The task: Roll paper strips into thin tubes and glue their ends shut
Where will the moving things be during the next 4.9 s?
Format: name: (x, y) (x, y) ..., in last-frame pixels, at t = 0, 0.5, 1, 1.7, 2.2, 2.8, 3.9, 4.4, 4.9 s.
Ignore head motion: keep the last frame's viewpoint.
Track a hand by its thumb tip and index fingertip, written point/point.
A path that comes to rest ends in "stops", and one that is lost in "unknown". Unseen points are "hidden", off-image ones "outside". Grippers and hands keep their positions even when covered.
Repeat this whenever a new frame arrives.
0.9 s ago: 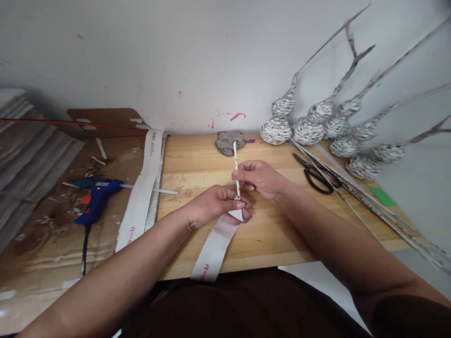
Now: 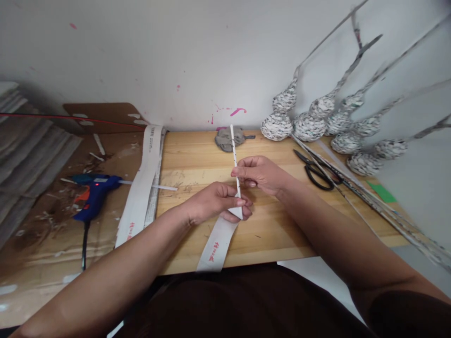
white paper strip with red print, partly rolled into a tube: (238, 191) (238, 191) (237, 187) (228, 173) (226, 170) (229, 174) (233, 176) stops
left hand: (248, 201)/(252, 205) (249, 200)/(253, 205) (249, 200)/(253, 206) (240, 185)/(244, 189) (237, 181)/(242, 186) (241, 187)/(246, 192) (243, 191)/(248, 195) stops
right hand: (232, 170)/(234, 175) (233, 167)/(231, 174) (233, 169)/(234, 176) (231, 139)/(240, 134) (223, 142)/(223, 148) (223, 158)/(221, 165) (226, 158)/(230, 162) (226, 158)/(224, 165) (225, 158)/(228, 164)

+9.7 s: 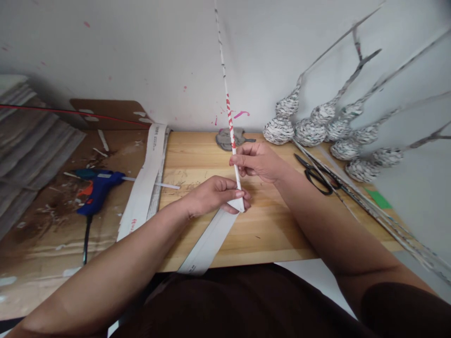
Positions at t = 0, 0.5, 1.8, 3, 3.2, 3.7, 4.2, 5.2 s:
white paper strip with red print, partly rolled into a tube: (237, 172) (237, 172) (213, 150) (214, 156) stops
left hand: (247, 194)/(251, 198) (247, 194)/(253, 200) (229, 163)/(231, 162) (231, 167)/(227, 169) (231, 166)/(226, 169) (230, 169)/(229, 167) (229, 165)/(224, 169) (231, 169)/(226, 170)
right hand: (229, 158)/(233, 164) (229, 157)/(227, 167) (227, 168)/(230, 171) (227, 169)/(229, 171) (227, 169)/(227, 170) (226, 173)/(226, 176) (227, 169)/(228, 170) (229, 170)/(230, 171)

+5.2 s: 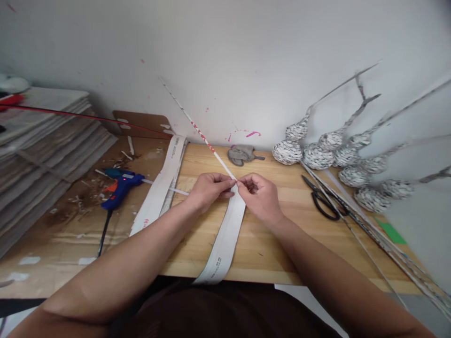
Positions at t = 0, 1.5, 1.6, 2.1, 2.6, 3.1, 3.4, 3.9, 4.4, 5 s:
white paper strip with red print, partly rolled into a tube: (227, 169) (223, 163) (223, 163) (221, 162) (220, 161) (219, 165) (216, 166) (217, 163) stops
left hand: (240, 183)/(236, 184) (236, 174)/(233, 178) (236, 173)/(233, 179) (233, 173)/(231, 178) (233, 172)/(231, 179) (234, 171)/(228, 178) (233, 171)/(225, 177) (231, 170)/(224, 174) (235, 174)/(230, 178) (232, 169)/(226, 175)
right hand: (238, 183)/(239, 185) (238, 182)/(232, 176) (237, 182)/(231, 176) (237, 185)/(227, 176) (237, 188)/(225, 179) (237, 186)/(230, 178) (239, 188)/(230, 177) (236, 181)/(235, 184) (232, 186)/(234, 188) (234, 184)/(235, 188)

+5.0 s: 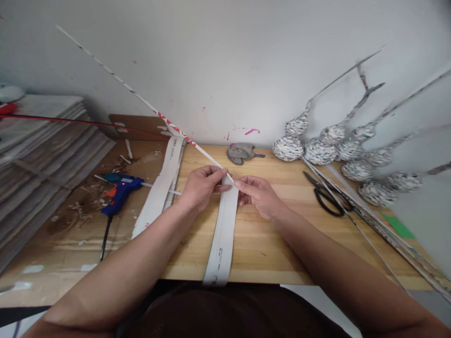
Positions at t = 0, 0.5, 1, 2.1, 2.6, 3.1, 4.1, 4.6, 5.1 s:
white paper strip with red print, partly rolled into a tube: (217, 163) (218, 164) (223, 164) (250, 181) (249, 176) (246, 177) (242, 186) (220, 179) (214, 176)
left hand: (231, 169)/(225, 175) (234, 174)/(228, 179) (239, 179)/(232, 182) (237, 197)/(237, 198) (243, 200)/(239, 205) (245, 204)/(240, 207) (250, 220)/(242, 215) (237, 196)/(230, 194) (229, 189)/(221, 189)
right hand: (234, 185)/(235, 188) (232, 187)/(234, 188) (230, 194)/(240, 203) (245, 196)/(240, 190) (243, 191)/(241, 188) (237, 196)/(247, 195) (237, 206)/(241, 205) (230, 203)/(236, 197) (229, 199)/(230, 198)

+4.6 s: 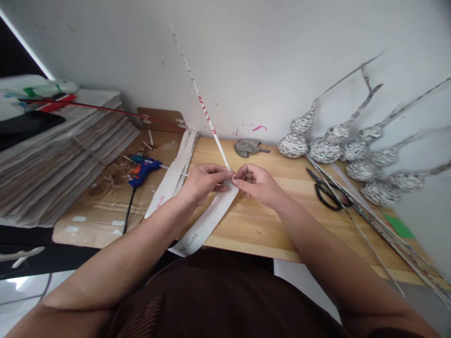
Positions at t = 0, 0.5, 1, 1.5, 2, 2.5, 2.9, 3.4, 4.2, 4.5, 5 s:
white paper strip with red print, partly rolled into a tube: (225, 161) (220, 158) (221, 159) (222, 158) (233, 162) (241, 166) (241, 166) (252, 164) (249, 166) (253, 163) (255, 164)
left hand: (238, 174)/(232, 175) (232, 169)/(226, 171) (235, 171)/(229, 173) (234, 167)/(229, 171) (239, 181)/(237, 185) (247, 197)/(243, 195) (243, 193)/(240, 195) (204, 181)/(203, 175) (252, 150)/(253, 150) (250, 140)/(246, 148) (240, 173)/(240, 168)
right hand: (232, 181)/(238, 179) (231, 178)/(233, 180) (231, 180)/(234, 184) (231, 180)/(239, 189) (241, 174)/(232, 175) (236, 183)/(238, 188) (234, 187)/(236, 185) (243, 167)/(249, 167) (237, 170)/(243, 172) (242, 164)/(248, 167) (245, 161)/(251, 162)

